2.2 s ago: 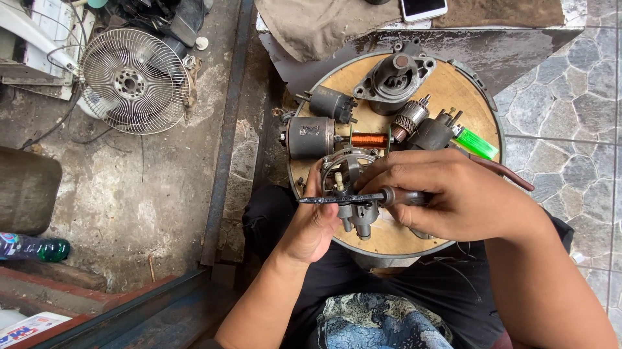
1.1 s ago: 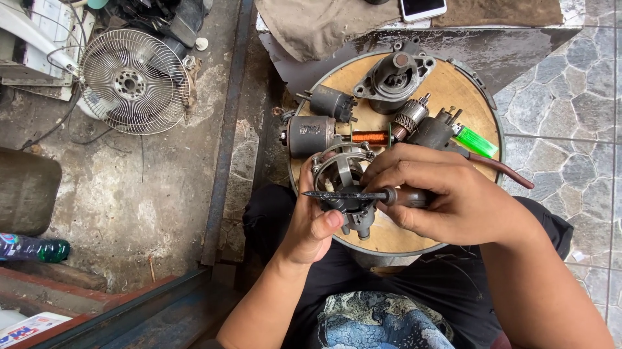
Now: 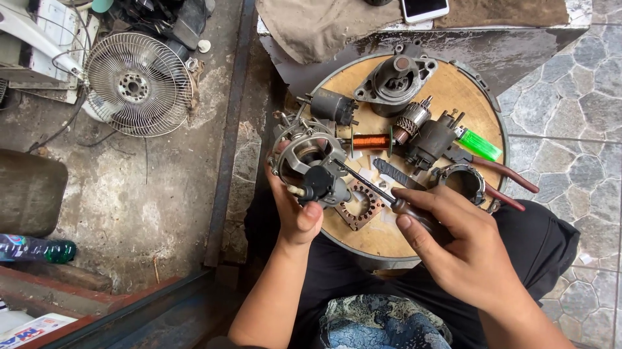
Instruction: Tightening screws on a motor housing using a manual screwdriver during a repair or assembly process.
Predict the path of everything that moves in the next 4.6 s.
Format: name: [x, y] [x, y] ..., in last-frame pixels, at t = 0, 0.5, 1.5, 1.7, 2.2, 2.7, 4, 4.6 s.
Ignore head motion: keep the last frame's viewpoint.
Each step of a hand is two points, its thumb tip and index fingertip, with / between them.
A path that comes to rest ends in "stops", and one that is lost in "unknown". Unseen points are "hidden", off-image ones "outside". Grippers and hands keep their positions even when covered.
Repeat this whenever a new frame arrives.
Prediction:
open metal fan motor housing with black gearbox: [310, 163] [320, 173] [332, 174] [330, 175] [321, 173] [287, 160] [310, 166] [322, 157]
screwdriver with dark brown handle: [393, 201] [376, 185] [367, 191] [361, 197] [365, 200] [377, 196] [400, 205] [407, 203]
left hand: [313, 205]/[286, 146] [341, 217]/[300, 155] [342, 224]/[309, 151] [348, 223]/[309, 155] [334, 214]/[293, 155] [302, 197]/[263, 148] [349, 202]/[269, 149] [365, 199]/[288, 142]
right hand: [401, 220]/[395, 194] [371, 222]/[378, 186] [366, 210]/[374, 188] [363, 211]/[369, 193] [356, 227]/[363, 198] [385, 210]/[381, 201] [410, 224]/[404, 207] [416, 224]/[405, 199]

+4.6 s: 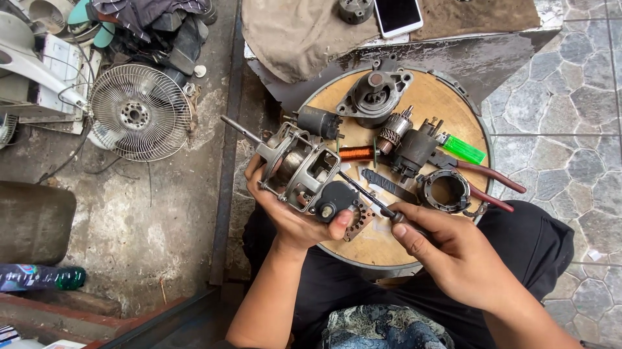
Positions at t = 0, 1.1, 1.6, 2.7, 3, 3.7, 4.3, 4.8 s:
open metal fan motor housing with black gearbox: [301, 174] [283, 178] [280, 180] [279, 180] [282, 178] [273, 175] stops
screwdriver with dark brown handle: [391, 212] [379, 211] [377, 212] [380, 210] [381, 211] [369, 214] [371, 217] [372, 219]
left hand: [344, 212]/[269, 162] [322, 215]/[232, 182] [319, 217]/[231, 190] [319, 217]/[232, 195] [322, 216]/[238, 184] [287, 222]/[252, 165] [309, 220]/[247, 173] [307, 222]/[249, 165]
right hand: [399, 233]/[389, 208] [402, 223]/[391, 210] [394, 225]/[393, 220] [387, 229]/[396, 209] [399, 223]/[393, 211] [381, 228]/[380, 219] [388, 228]/[384, 246] [383, 236]/[380, 231]

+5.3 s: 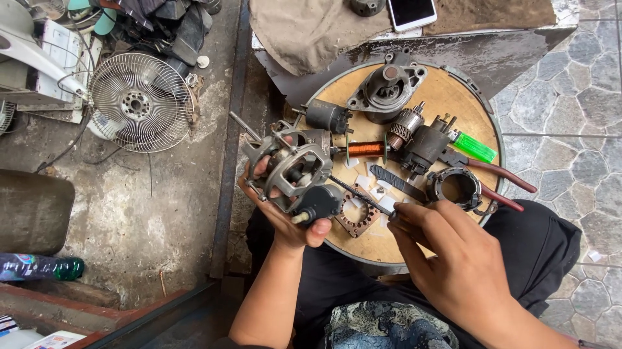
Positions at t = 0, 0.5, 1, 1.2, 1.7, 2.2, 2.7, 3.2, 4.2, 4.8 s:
open metal fan motor housing with black gearbox: [291, 172] [288, 172] [288, 173] [288, 172] [289, 173] [286, 173] [286, 176] [287, 177] [312, 173] [338, 175]
screwdriver with dark brown handle: [387, 212] [386, 212] [382, 214] [383, 214] [386, 212] [397, 194] [379, 216] [383, 215] [382, 189] [413, 188]
left hand: [322, 221]/[272, 166] [317, 219]/[251, 167] [316, 220]/[256, 164] [315, 219]/[262, 161] [314, 219]/[267, 158] [294, 218]/[257, 164] [302, 225]/[262, 166] [318, 220]/[261, 169] [291, 207]/[306, 140] [370, 235]/[321, 150]
right hand: [397, 223]/[403, 210] [395, 230]/[407, 208] [390, 229]/[397, 214] [387, 232]/[399, 213] [383, 234]/[402, 218] [404, 219]/[402, 206] [388, 237]/[389, 216] [394, 228]/[391, 221] [368, 208]/[374, 183] [392, 189]/[399, 179]

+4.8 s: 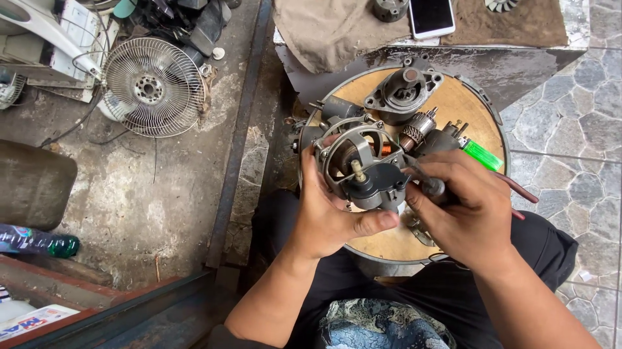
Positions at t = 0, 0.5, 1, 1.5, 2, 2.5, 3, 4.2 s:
screwdriver with dark brown handle: [428, 182] [409, 186] [400, 188] [404, 180] stops
left hand: [387, 220]/[344, 139] [352, 192]/[344, 151] [348, 186]/[340, 138] [353, 186]/[344, 141] [351, 181]/[348, 132] [349, 182]/[348, 131] [353, 183]/[345, 138] [346, 182]/[347, 133]
right hand: [407, 183]/[415, 174] [405, 190]/[393, 172] [396, 185]/[387, 169] [391, 184]/[391, 170] [390, 185]/[387, 159] [393, 183]/[385, 166] [390, 183]/[392, 163] [395, 183]/[386, 163]

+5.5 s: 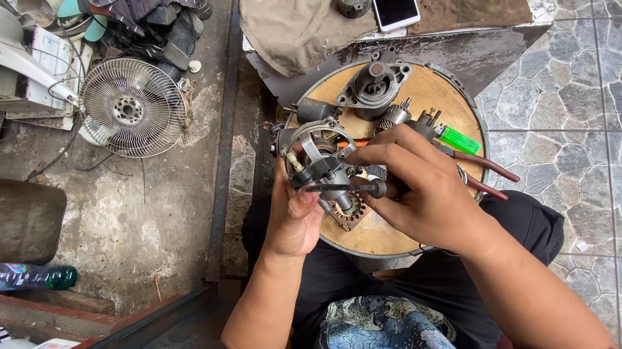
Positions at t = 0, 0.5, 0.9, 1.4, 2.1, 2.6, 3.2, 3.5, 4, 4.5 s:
open metal fan motor housing with black gearbox: [319, 163] [322, 163] [320, 163] [317, 163] [320, 164] [321, 165] [323, 168] [323, 171] [302, 172] [315, 169]
screwdriver with dark brown handle: [367, 188] [372, 186] [369, 187] [369, 187] [366, 186] [370, 187] [374, 191] [389, 178] [385, 175] [360, 186]
left hand: [313, 191]/[308, 137] [313, 191]/[310, 136] [313, 193]/[309, 142] [308, 190]/[308, 140] [313, 192]/[305, 135] [311, 190]/[309, 138] [314, 195]/[313, 142] [312, 199]/[311, 142] [299, 208]/[284, 144] [304, 193]/[307, 142]
right hand: [366, 178]/[350, 160] [369, 178]/[348, 168] [365, 177]/[350, 159] [362, 177]/[344, 167] [361, 179]/[351, 164] [366, 179]/[347, 167] [363, 189]/[351, 165] [362, 195]/[365, 163] [379, 200]/[384, 173] [354, 180]/[338, 169]

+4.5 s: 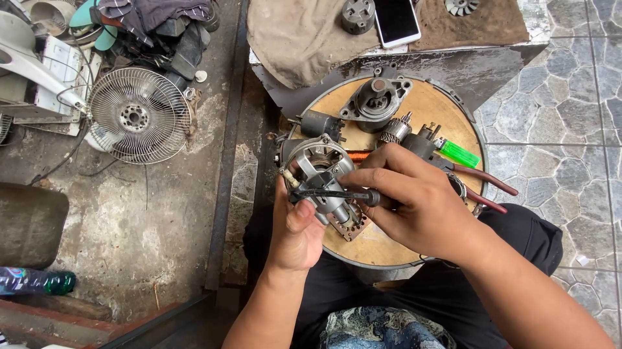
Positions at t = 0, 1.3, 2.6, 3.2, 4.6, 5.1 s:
open metal fan motor housing with black gearbox: [320, 179] [317, 172] [332, 194] [268, 194] [300, 192] [303, 184]
screwdriver with dark brown handle: [363, 197] [361, 182] [390, 203] [374, 179] [381, 198] [391, 222]
left hand: [309, 203]/[312, 153] [321, 198]/[305, 151] [353, 239]/[312, 172] [251, 253]/[244, 180] [321, 242]/[279, 178] [335, 225]/[278, 172]
right hand: [358, 191]/[343, 180] [356, 186]/[347, 173] [367, 201]/[366, 198] [389, 195]/[390, 190] [388, 226]/[374, 197] [403, 243]/[389, 220]

